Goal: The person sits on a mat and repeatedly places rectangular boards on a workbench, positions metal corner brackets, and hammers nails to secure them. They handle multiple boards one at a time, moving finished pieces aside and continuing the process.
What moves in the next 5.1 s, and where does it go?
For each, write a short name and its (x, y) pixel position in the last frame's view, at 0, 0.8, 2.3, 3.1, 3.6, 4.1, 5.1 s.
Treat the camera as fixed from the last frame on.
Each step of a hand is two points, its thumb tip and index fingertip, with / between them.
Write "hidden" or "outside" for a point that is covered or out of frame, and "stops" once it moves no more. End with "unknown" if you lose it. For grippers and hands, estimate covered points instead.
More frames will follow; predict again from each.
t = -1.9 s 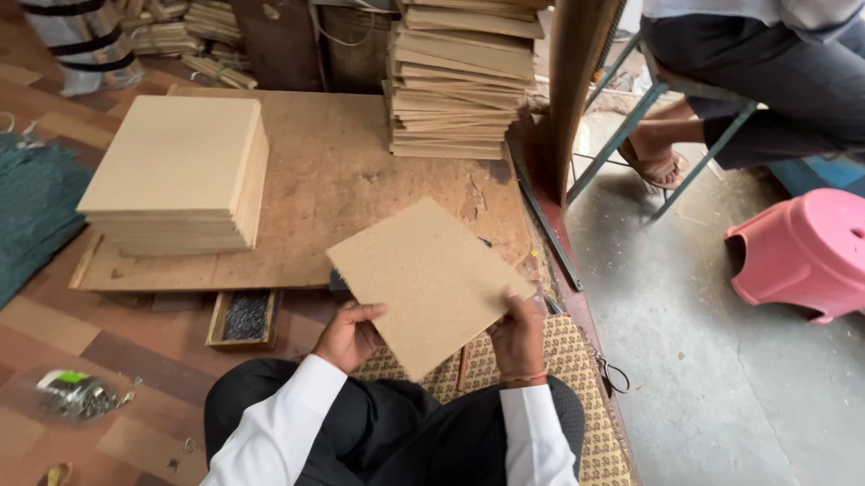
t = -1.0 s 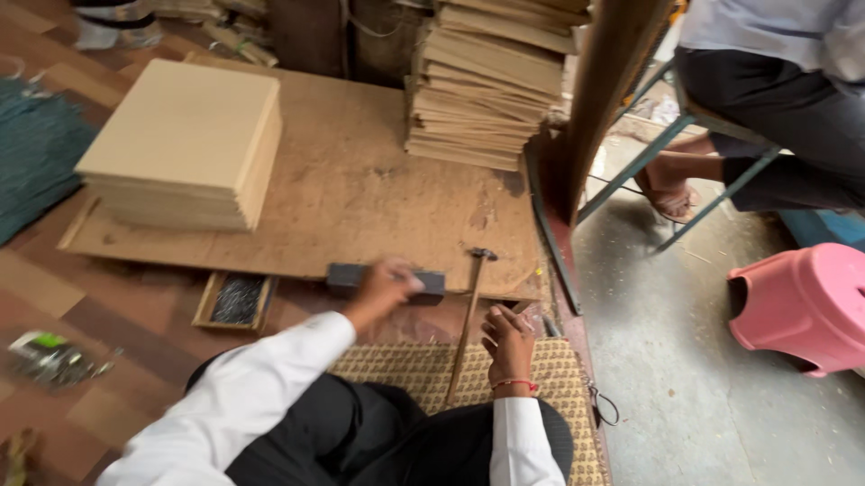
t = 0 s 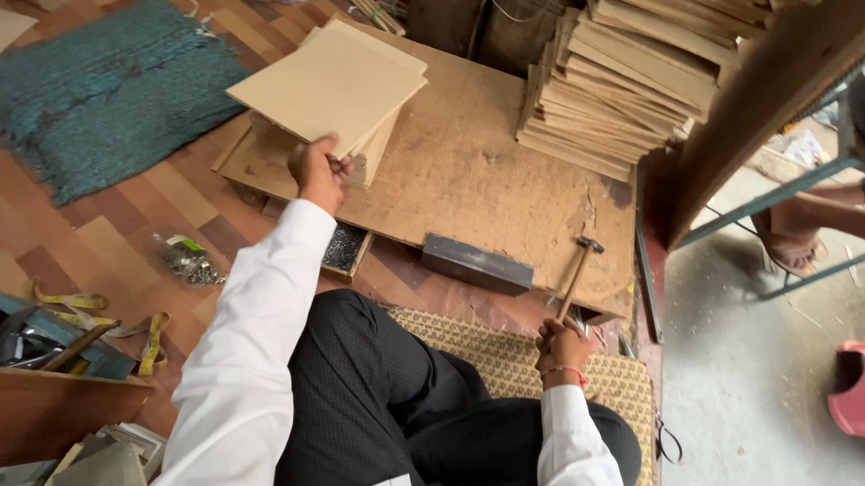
tan rectangular board: (327, 89) (511, 250) (543, 228) (562, 235) (488, 218) stops
left hand: (334, 134)/(332, 137) (418, 230)/(426, 228) (477, 282)/(466, 245) (507, 355)/(526, 291) (442, 258)/(441, 228) (440, 251)/(441, 232) (263, 258)/(258, 255)
right hand: (555, 317)/(560, 308) (564, 301)/(563, 291) (572, 309)/(573, 289) (526, 313)/(541, 298) (490, 266)/(483, 263) (521, 276)/(523, 269) (458, 351)/(458, 342)

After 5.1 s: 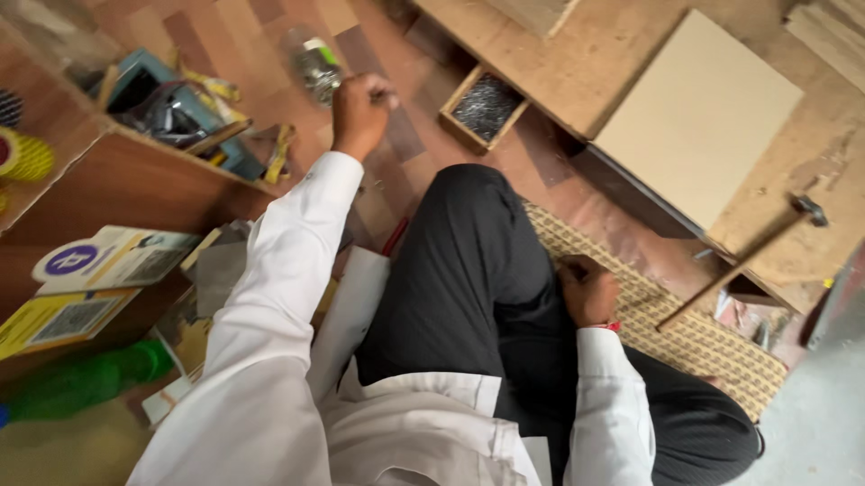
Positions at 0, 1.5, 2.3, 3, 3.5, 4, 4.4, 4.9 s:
small metal hanger bracket: hidden hidden (606, 238) (611, 230) (624, 223) (638, 188) stops
left hand: (397, 95)/(393, 89) (600, 204)/(599, 203) (570, 162)/(567, 155) (490, 106)/(483, 110) (488, 99)/(490, 100) (593, 101)/(591, 108) (645, 169)/(648, 171) (647, 177)/(654, 179)
right hand: (565, 267)/(569, 258) (593, 247)/(597, 234) (601, 234)/(595, 234) (614, 235)/(610, 242) (624, 230)/(621, 229) (640, 195)/(641, 197) stops

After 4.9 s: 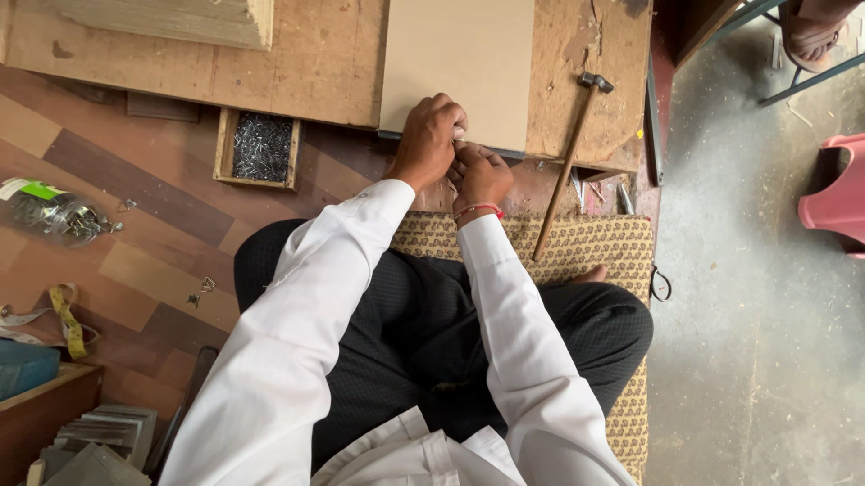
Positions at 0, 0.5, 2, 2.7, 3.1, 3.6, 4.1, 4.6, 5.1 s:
small wooden-handled hammer: (565, 165) (565, 165) (565, 165) (554, 164) (494, 190) (517, 180) (493, 202) (498, 195) (503, 208)
left hand: (455, 126)/(460, 126) (459, 129)/(464, 128) (458, 130)/(459, 132) (452, 127)/(459, 132) (454, 121)/(460, 129) (455, 128)/(457, 134) (445, 128)/(444, 130) (430, 132)/(434, 128) (279, 141)/(274, 135)
right hand: (463, 140)/(466, 141) (465, 140)/(467, 140) (461, 143)/(467, 142) (530, 215)/(532, 200) (494, 247)/(505, 215) (506, 250)/(522, 217) (478, 266)/(482, 243) (477, 258)/(487, 221) (491, 240)/(507, 214)

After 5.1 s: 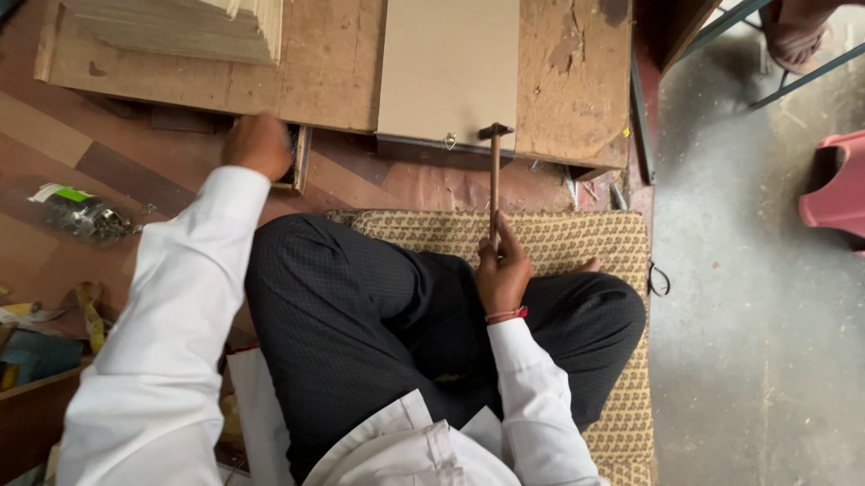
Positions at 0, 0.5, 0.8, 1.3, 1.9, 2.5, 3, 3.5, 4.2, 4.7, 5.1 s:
small wooden-handled hammer: (495, 203) (491, 207) (490, 200) (491, 187) (491, 187) (491, 187) (491, 187) (493, 202) (472, 194) (496, 161) (485, 175)
left hand: (287, 149)/(282, 144) (278, 163)/(286, 162) (274, 137)/(278, 142) (438, 118)/(438, 118) (443, 129)/(443, 132) (443, 135)/(447, 134) (445, 139)/(449, 138) (445, 139)/(451, 141) (447, 136)/(449, 140) (436, 132)/(438, 136) (434, 134)/(440, 136)
right hand: (486, 237)/(501, 211) (486, 233)/(489, 218) (499, 219)/(508, 208) (455, 152)/(450, 156) (457, 152)/(453, 153) (457, 150)/(453, 155) (456, 153)/(450, 154) (494, 245)/(495, 231) (489, 247)/(497, 214) (503, 234)/(518, 202) (492, 242)/(500, 211)

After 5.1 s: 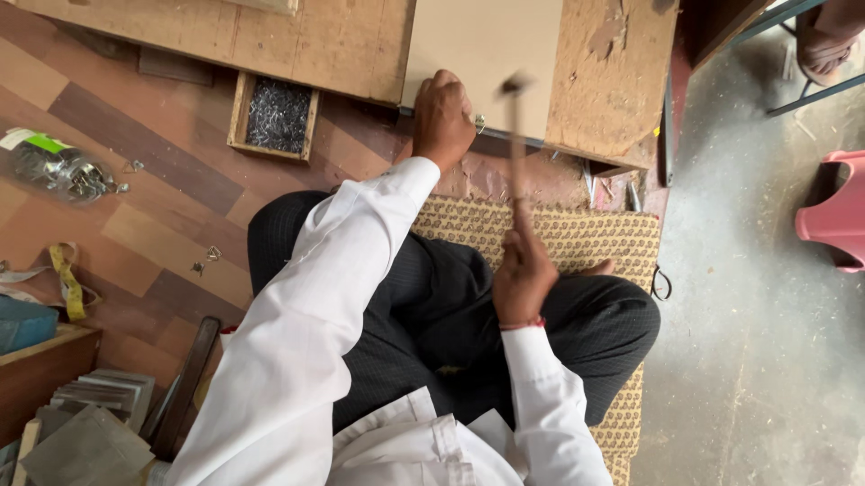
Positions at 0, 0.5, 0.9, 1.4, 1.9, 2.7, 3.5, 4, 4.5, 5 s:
tan rectangular board: (484, 54) (479, 58) (481, 53) (481, 63) (479, 58) (481, 67) (478, 53) (477, 38) (473, 46) (477, 53)
small wooden-handled hammer: (518, 169) (523, 190) (501, 192) (519, 184) (486, 199) (525, 180) (537, 182) (575, 199) (533, 188) (508, 189)
left hand: (455, 112)/(461, 114) (453, 129)/(474, 120) (458, 106)/(451, 123) (458, 115)/(456, 129) (460, 113)/(457, 127) (461, 113)/(459, 131) (459, 112)/(458, 123) (485, 113)/(488, 102) (430, 109)/(405, 120) (450, 107)/(445, 128)
right hand: (508, 236)/(521, 204) (511, 241)/(527, 212) (500, 244)/(515, 213) (517, 246)/(535, 217) (507, 251)/(517, 221) (524, 255)/(528, 219) (537, 232)/(547, 205) (556, 224)/(570, 201) (515, 232)/(533, 203) (521, 239)/(526, 209)

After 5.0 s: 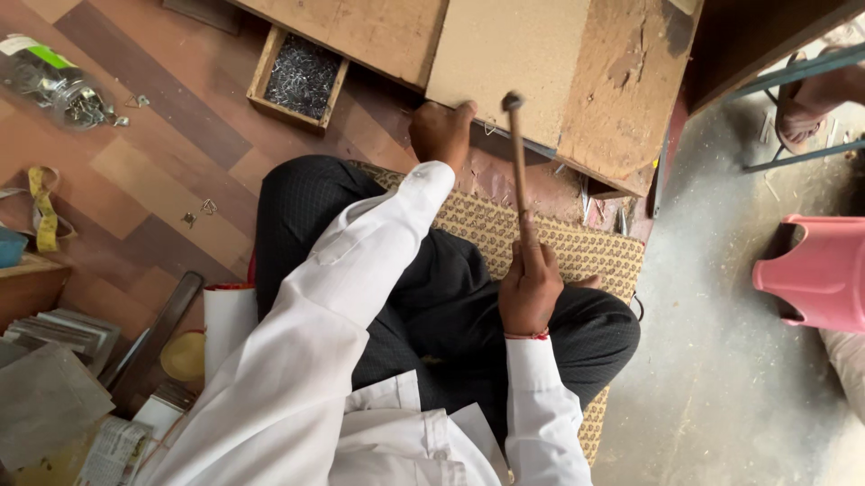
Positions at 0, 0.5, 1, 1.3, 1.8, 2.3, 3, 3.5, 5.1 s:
tan rectangular board: (508, 57) (512, 60) (512, 59) (511, 59) (512, 52) (509, 52) (507, 42) (502, 30) hidden
small wooden-handled hammer: (522, 189) (531, 181) (537, 171) (548, 173) (541, 166) (510, 168) (497, 178) (553, 175) (536, 198)
left hand: (471, 105)/(462, 124) (474, 105)/(454, 115) (475, 100)/(428, 70) (476, 101)/(428, 74) (465, 95)/(427, 74) (465, 95)/(423, 68) (458, 94)/(418, 66) (446, 61)/(457, 72) outside
right hand: (519, 242)/(530, 214) (525, 232)/(532, 206) (521, 238)/(533, 209) (524, 238)/(537, 213) (513, 233)/(533, 207) (502, 233)/(516, 202) (496, 229)/(505, 201) (531, 195)/(540, 173) (599, 213)/(589, 201)

